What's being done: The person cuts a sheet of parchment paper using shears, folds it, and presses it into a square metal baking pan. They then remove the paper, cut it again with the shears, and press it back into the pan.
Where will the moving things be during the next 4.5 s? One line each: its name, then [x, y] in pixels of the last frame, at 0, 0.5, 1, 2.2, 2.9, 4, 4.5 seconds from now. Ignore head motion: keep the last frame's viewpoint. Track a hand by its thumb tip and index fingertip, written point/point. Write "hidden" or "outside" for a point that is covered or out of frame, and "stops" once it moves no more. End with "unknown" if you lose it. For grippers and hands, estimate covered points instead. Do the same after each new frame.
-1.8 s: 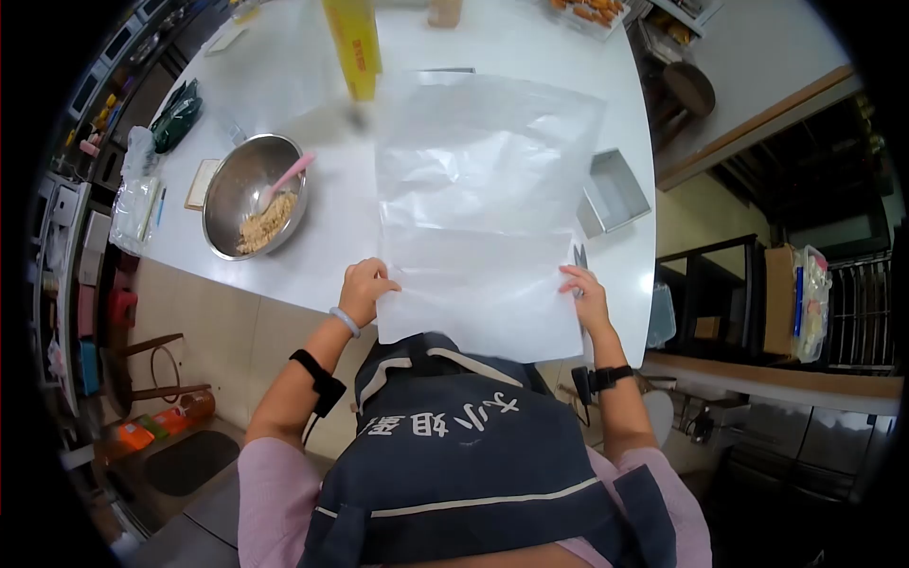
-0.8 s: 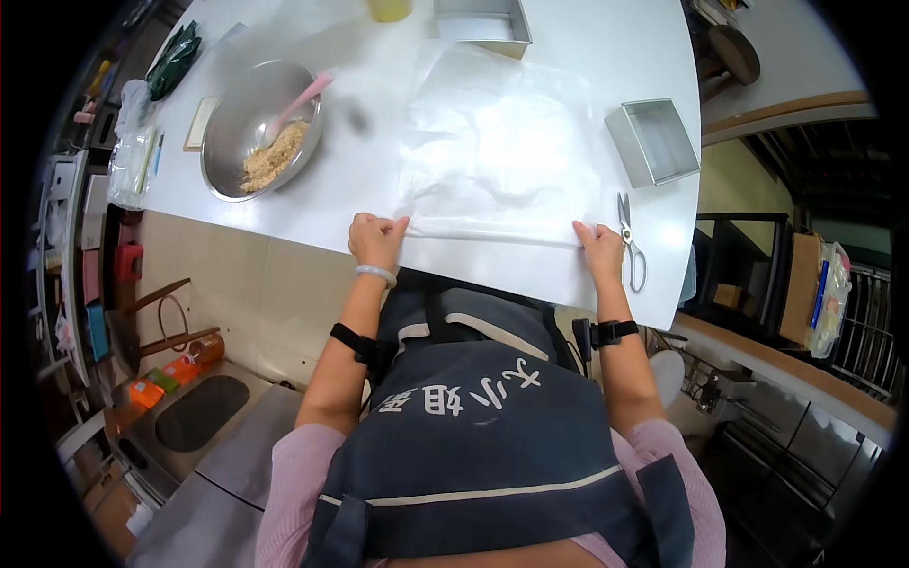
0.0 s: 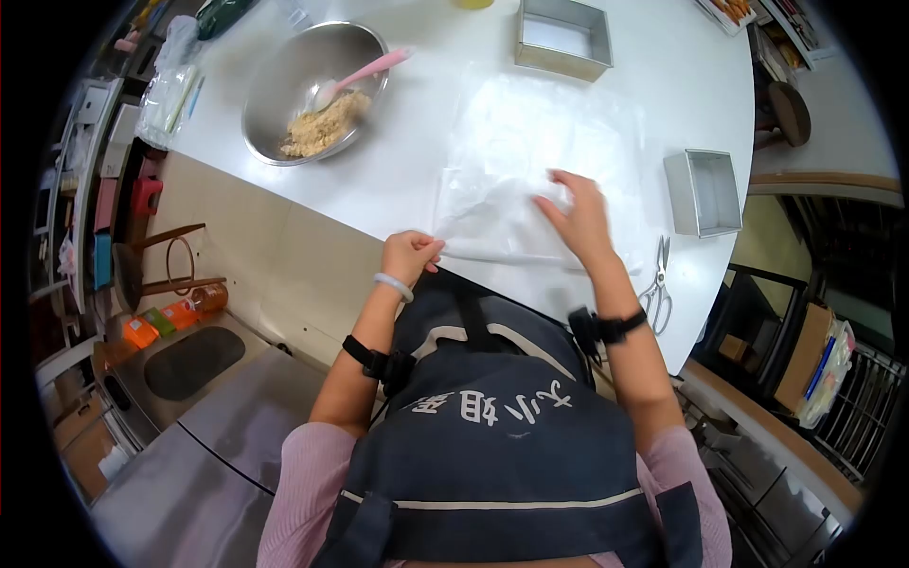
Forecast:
white parchment paper sheet: [540, 170] [532, 169] [533, 172] [544, 172] [556, 183] [569, 184] [552, 192]
silver metal shears: [659, 284] [659, 284] [659, 284] [659, 284] [659, 284] [661, 286] [598, 346]
left hand: [442, 238]/[437, 242] [441, 246]/[437, 250] [443, 251]/[432, 257] [480, 241]/[468, 199] [497, 251]/[489, 204] [529, 252]/[544, 217] [500, 267]/[494, 289]
right hand: [540, 196]/[558, 171] [453, 182]/[470, 182] [457, 192]/[474, 189] [448, 211]/[455, 183] [605, 254]/[639, 239] [649, 318]/[665, 310] [575, 360]/[594, 345]

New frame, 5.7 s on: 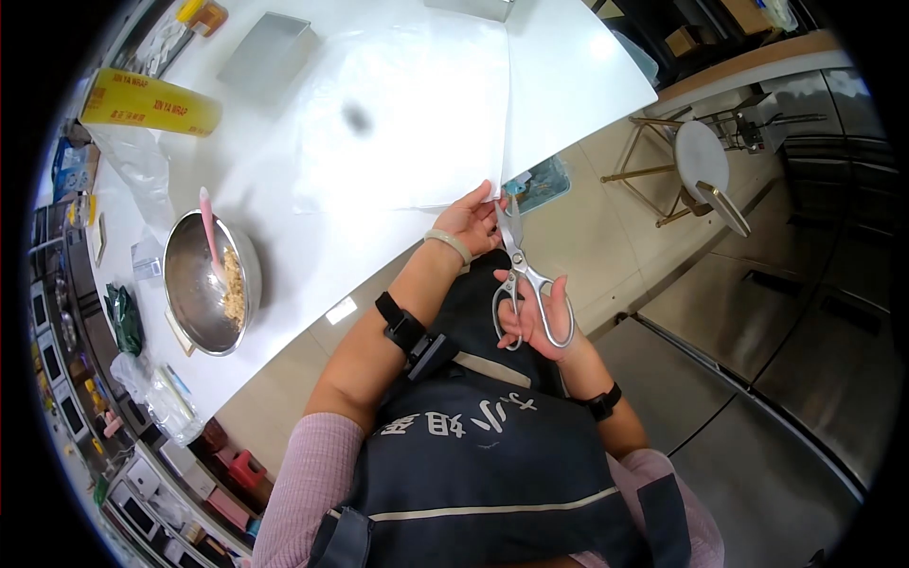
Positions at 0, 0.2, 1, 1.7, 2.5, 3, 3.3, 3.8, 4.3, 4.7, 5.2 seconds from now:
white parchment paper sheet: [405, 121] [409, 123] [434, 124] [468, 101] hidden hidden hidden [466, 112] [466, 112] [466, 113] hidden
silver metal shears: [520, 266] [523, 261] [540, 241] [540, 230] [538, 223] [529, 220] [538, 213] [539, 198] [537, 191] [539, 183] [541, 210]
left hand: [488, 177]/[490, 186] [493, 178]/[496, 184] [495, 198]/[481, 212] [500, 172]/[506, 136] unknown
right hand: [572, 271]/[495, 273] [576, 268]/[496, 267] [582, 244]/[516, 235] [598, 233]/[522, 227] [589, 225]/[525, 224] [584, 214]/[511, 204] [585, 207]/[519, 204] [584, 190]/[516, 193] [583, 184]/[513, 183] [580, 172]/[515, 178] [582, 204]/[513, 209]

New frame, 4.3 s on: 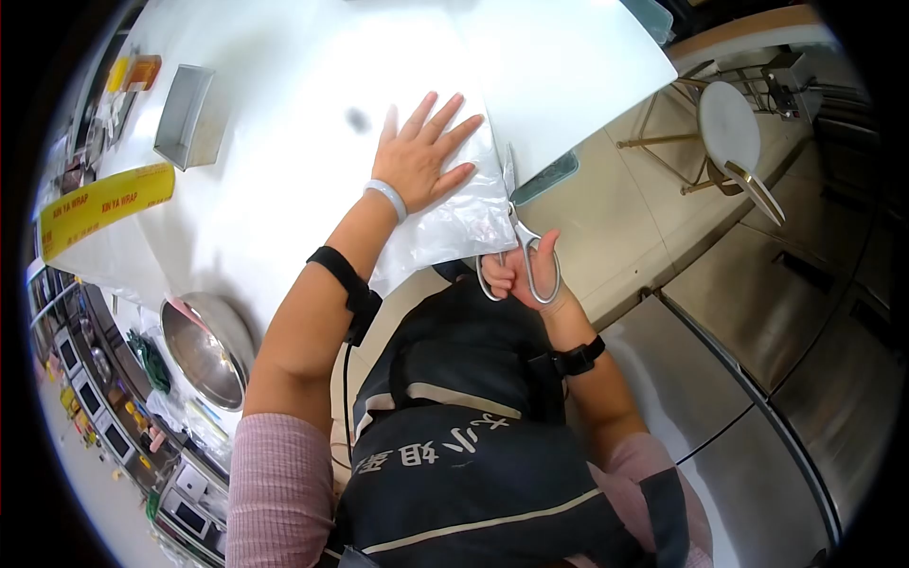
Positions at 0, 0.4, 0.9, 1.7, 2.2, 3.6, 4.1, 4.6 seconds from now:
white parchment paper sheet: [403, 146] [404, 145] hidden hidden hidden hidden [444, 182] hidden
silver metal shears: [514, 223] [516, 218] [526, 239] [520, 220] [526, 208] [534, 163] [530, 177] [532, 147]
right hand: [567, 226]/[478, 224] [561, 210]/[480, 218] [566, 253]/[483, 254] [567, 237]/[491, 231] [555, 216]/[490, 213] [571, 200]/[496, 182] [551, 200]/[496, 193] [561, 191]/[498, 179]

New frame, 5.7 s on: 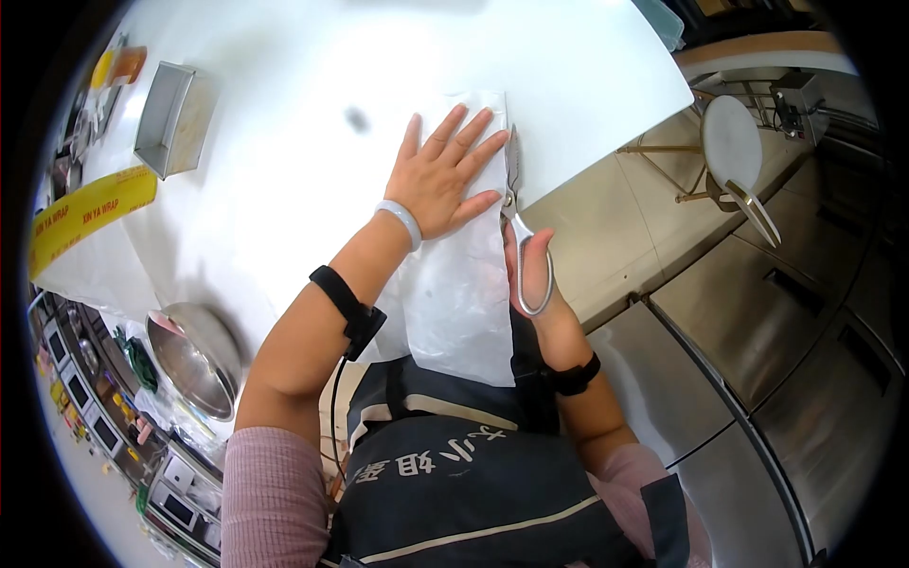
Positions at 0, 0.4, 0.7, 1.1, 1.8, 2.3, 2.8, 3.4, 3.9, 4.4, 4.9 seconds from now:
white parchment paper sheet: [440, 239] [442, 245] [434, 248] [389, 222] [301, 207] [157, 264] [136, 144] [147, 134] [221, 196] [263, 176] [273, 192]
silver metal shears: [511, 210] [501, 189] [490, 157] [431, 8] [284, 45] stops
square metal baking pan: [172, 119] [172, 119] [172, 119] [172, 119] [172, 119] [172, 119] [164, 126] [153, 137] [191, 224] [185, 241] [185, 241]
left hand: [498, 188]/[504, 129] [491, 179]/[497, 123] [482, 176]/[490, 117] [407, 132]/[397, 77] [235, 285]/[242, 293] [140, 340]/[146, 328] [120, 248]/[128, 244] [151, 189]/[157, 187] [227, 283]/[230, 266] [249, 292]/[259, 290] [244, 300]/[255, 298]
right hand: [560, 226]/[492, 201] [568, 192]/[487, 194] [561, 151]/[495, 178] [505, 73]/[522, 39] [361, 31]/[377, 22] [239, 101]/[253, 51] [187, 24]/[200, 26] [182, 84]/[196, 70] [278, 144]/[305, 126] [342, 49]/[367, 52] [377, 68]/[391, 69]

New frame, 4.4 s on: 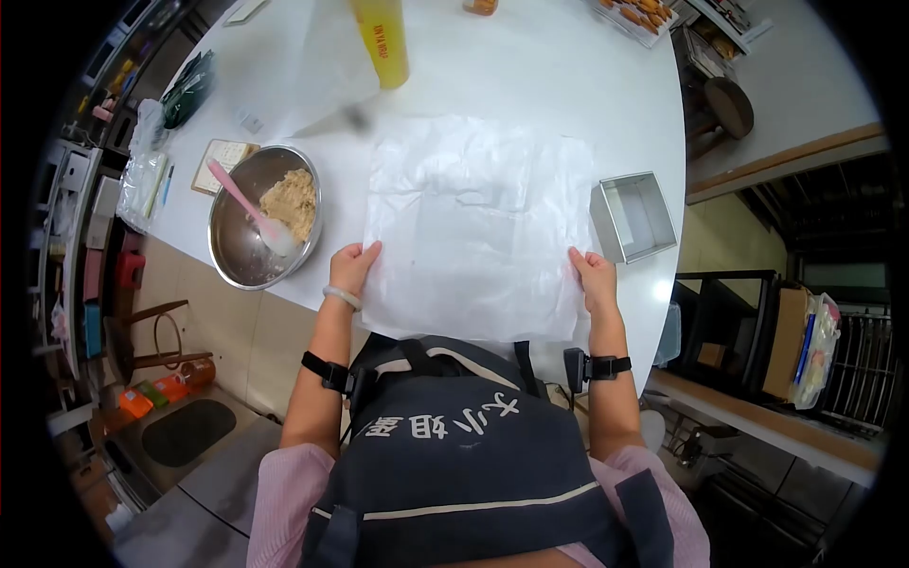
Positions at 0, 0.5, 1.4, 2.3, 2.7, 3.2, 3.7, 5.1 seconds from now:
white parchment paper sheet: [479, 230] [471, 242] [470, 232] [464, 223] [459, 221] [451, 217] [444, 228] [445, 237]
left hand: [378, 243]/[379, 248] [374, 243]/[377, 251] [345, 265]/[331, 255] [456, 243]/[461, 210] [391, 185]/[381, 176] [392, 209]/[396, 209] [397, 259]/[401, 247] [402, 188]/[405, 196]
right hand: [570, 247]/[573, 260] [566, 269]/[566, 273] [550, 257]/[560, 253] [462, 250]/[469, 217] [457, 251]/[462, 221] [469, 247]/[461, 211] [470, 252]/[466, 215] [458, 261]/[466, 213]

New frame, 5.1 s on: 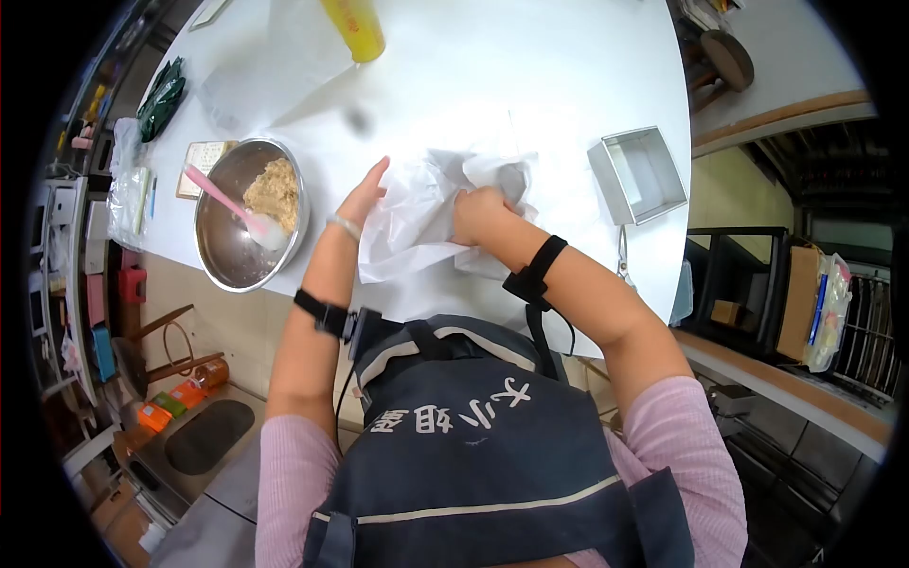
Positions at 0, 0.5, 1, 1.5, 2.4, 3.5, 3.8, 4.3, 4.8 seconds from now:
white parchment paper sheet: [440, 210] [444, 203] [463, 198] [466, 221] [471, 201] [459, 207] [441, 207] [451, 202] [460, 209]
left hand: [388, 164]/[393, 171] [392, 211]/[381, 182] [461, 205]/[481, 161] [496, 236]/[487, 191] [503, 231]/[477, 187] [428, 161]/[418, 137] [352, 184]/[349, 190] [447, 207]/[450, 190] [445, 244]/[449, 171]
right hand: [457, 234]/[461, 182] [476, 229]/[479, 192] [532, 149]/[547, 150] [562, 158]/[571, 170] [534, 119]/[544, 113] [476, 210]/[464, 185] [484, 210]/[466, 181] [478, 211]/[459, 177] [477, 204]/[457, 165]

